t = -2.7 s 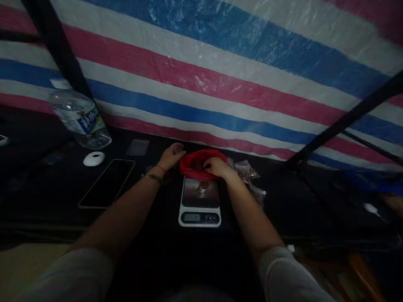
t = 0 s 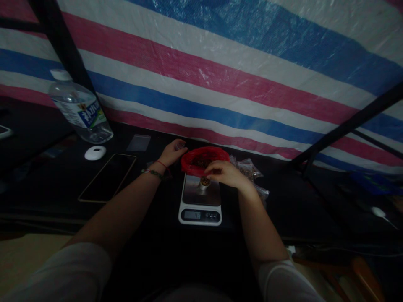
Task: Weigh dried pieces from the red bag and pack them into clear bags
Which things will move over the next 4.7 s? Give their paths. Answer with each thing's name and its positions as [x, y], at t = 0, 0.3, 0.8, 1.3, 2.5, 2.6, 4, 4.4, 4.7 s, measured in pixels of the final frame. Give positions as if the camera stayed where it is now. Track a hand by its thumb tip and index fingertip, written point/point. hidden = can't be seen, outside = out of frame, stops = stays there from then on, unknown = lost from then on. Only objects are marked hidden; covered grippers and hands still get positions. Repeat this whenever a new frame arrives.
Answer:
red plastic bag: [203, 159] [203, 159] [203, 159] [203, 159] [196, 152] [196, 152] [204, 155] stops
small clear cup: [205, 184] [205, 184] [205, 184] [207, 181] [217, 161] [217, 161] [203, 182] stops
small clear zip bag: [180, 145] [180, 145] [180, 145] [181, 145] [171, 143] [171, 144] [182, 149] [178, 146] [179, 146]
left hand: [187, 149]/[185, 144] [187, 149]/[185, 144] [187, 149]/[186, 144] [187, 149]/[186, 144] [175, 147]/[173, 142] [176, 147]/[174, 142] [189, 154]/[188, 149] [185, 151]/[182, 142] [186, 151]/[183, 143]
right hand: [208, 177]/[204, 174] [210, 177]/[206, 176] [210, 172]/[207, 172] [207, 193]/[196, 173] [214, 168]/[214, 156] [214, 167]/[214, 155] [217, 159]/[213, 159] [217, 164]/[212, 164] [219, 160]/[213, 159]

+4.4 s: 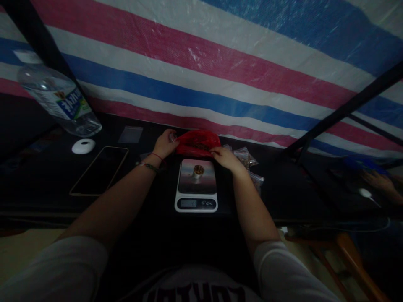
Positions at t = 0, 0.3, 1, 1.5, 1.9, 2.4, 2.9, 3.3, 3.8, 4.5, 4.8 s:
right hand: [212, 153]/[208, 154] [214, 149]/[208, 149] [212, 152]/[210, 157] [214, 160]/[212, 165] [207, 161]/[202, 162] [207, 157]/[204, 159] [194, 157]/[190, 154] [198, 155]/[192, 155] [202, 155]/[196, 153] stops

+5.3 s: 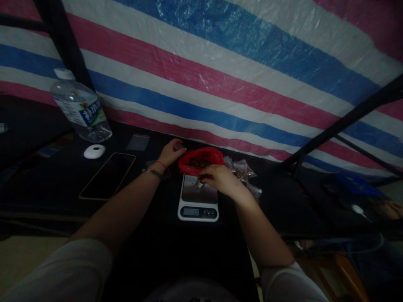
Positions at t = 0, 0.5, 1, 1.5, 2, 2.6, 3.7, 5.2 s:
red plastic bag: [201, 160] [201, 160] [201, 161] [212, 157] stops
small clear cup: [201, 182] [201, 182] [201, 182] [201, 182] [202, 180] [216, 163] [209, 163] [209, 162]
small clear zip bag: [178, 145] [178, 146] [177, 145] [177, 144] [184, 157] [199, 168] stops
left hand: [186, 149]/[183, 144] [186, 149]/[183, 144] [186, 149]/[182, 142] [185, 148]/[179, 142] [193, 163]/[190, 147] [205, 175]/[208, 163] [208, 174]/[207, 163] [210, 173]/[210, 157]
right hand: [204, 180]/[199, 181] [201, 180]/[201, 179] [219, 155]/[213, 153] [217, 165]/[207, 165] [202, 191]/[199, 177] [214, 171]/[215, 159] [209, 170]/[208, 157] [211, 169]/[212, 153]

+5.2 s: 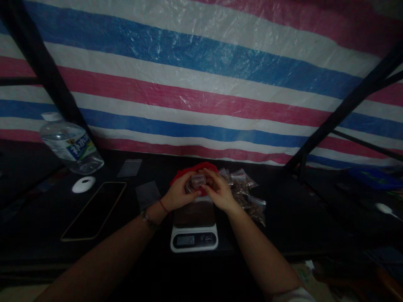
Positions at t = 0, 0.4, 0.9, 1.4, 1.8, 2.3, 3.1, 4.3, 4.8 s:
red plastic bag: [196, 169] [196, 169] [196, 169] [196, 169] [196, 169] [195, 179] [195, 177] [194, 175] [196, 180]
small clear cup: [199, 180] [199, 181] [197, 194] [195, 205] stops
small clear zip bag: [190, 185] [185, 181] [157, 171] [176, 183] [178, 180] [149, 155] [169, 164] [167, 163] [173, 167]
left hand: [201, 193]/[201, 174] [195, 189]/[194, 172] [151, 159]/[161, 148] [176, 172]/[190, 168] [179, 182]/[191, 182] [161, 161]/[158, 151] [172, 173]/[170, 163] [172, 172]/[172, 162] [179, 175]/[180, 167]
right hand: [202, 187]/[201, 170] [203, 191]/[197, 177] [196, 201]/[192, 188] [197, 186]/[193, 172] [185, 173]/[184, 175] [210, 161]/[207, 160] [216, 184]/[210, 179] [219, 177]/[211, 171] [217, 176]/[212, 173]

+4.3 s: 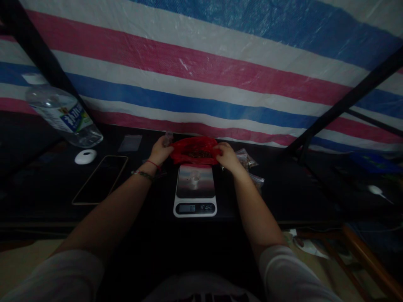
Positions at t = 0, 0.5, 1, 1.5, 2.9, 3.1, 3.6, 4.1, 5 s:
red plastic bag: [195, 152] [197, 156] [195, 156] [196, 157] [196, 149] [189, 142] [192, 143] [197, 155] [191, 153]
small clear zip bag: [167, 139] [173, 143] [177, 146] [176, 144] [178, 147] [173, 141] [168, 139] [176, 144] [176, 144]
left hand: [173, 148]/[173, 139] [180, 151]/[180, 144] [183, 155]/[183, 144] [182, 151]/[181, 145] [180, 154]/[182, 148] [179, 149]/[179, 143] [176, 145]/[175, 139] [181, 153]/[183, 146] [180, 152]/[182, 146]
right hand: [220, 155]/[212, 149] [219, 153]/[214, 150] [206, 155]/[199, 155] [203, 164]/[202, 157] [214, 143]/[208, 134] [209, 133]/[202, 123] [218, 141]/[215, 131] [216, 150]/[214, 143] [193, 159]/[187, 160]

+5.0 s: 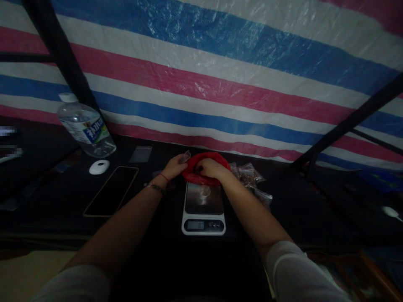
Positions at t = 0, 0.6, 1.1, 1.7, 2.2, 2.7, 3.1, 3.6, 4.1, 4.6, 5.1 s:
pinch of dried brown pieces: hidden hidden hidden [203, 174] [203, 188] [203, 189] [203, 194] stops
right hand: [201, 172]/[194, 172] [201, 174]/[195, 171] [201, 173]/[195, 173] [206, 176]/[199, 175] [204, 192]/[200, 191] [203, 192]/[197, 188] [201, 186]/[196, 184] [205, 169]/[199, 169] [199, 175]/[193, 171] [196, 174]/[190, 171] [202, 170]/[197, 169]

